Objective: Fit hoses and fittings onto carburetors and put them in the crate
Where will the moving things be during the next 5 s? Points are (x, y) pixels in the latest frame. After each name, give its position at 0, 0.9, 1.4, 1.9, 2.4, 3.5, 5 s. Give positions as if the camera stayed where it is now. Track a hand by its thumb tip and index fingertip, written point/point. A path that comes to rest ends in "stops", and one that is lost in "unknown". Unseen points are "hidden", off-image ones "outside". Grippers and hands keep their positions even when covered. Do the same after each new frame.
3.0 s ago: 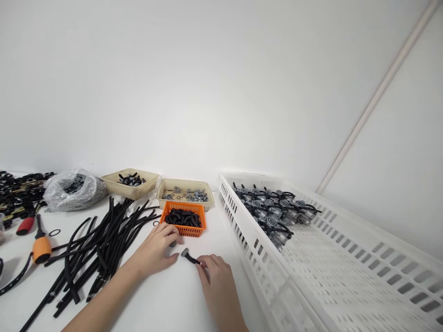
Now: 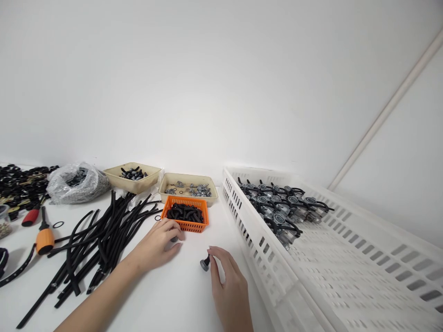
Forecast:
right hand: (216, 258)/(208, 251) (213, 257)/(209, 252) (214, 258)/(210, 254) (214, 257)/(211, 254) (213, 257)/(213, 256) stops

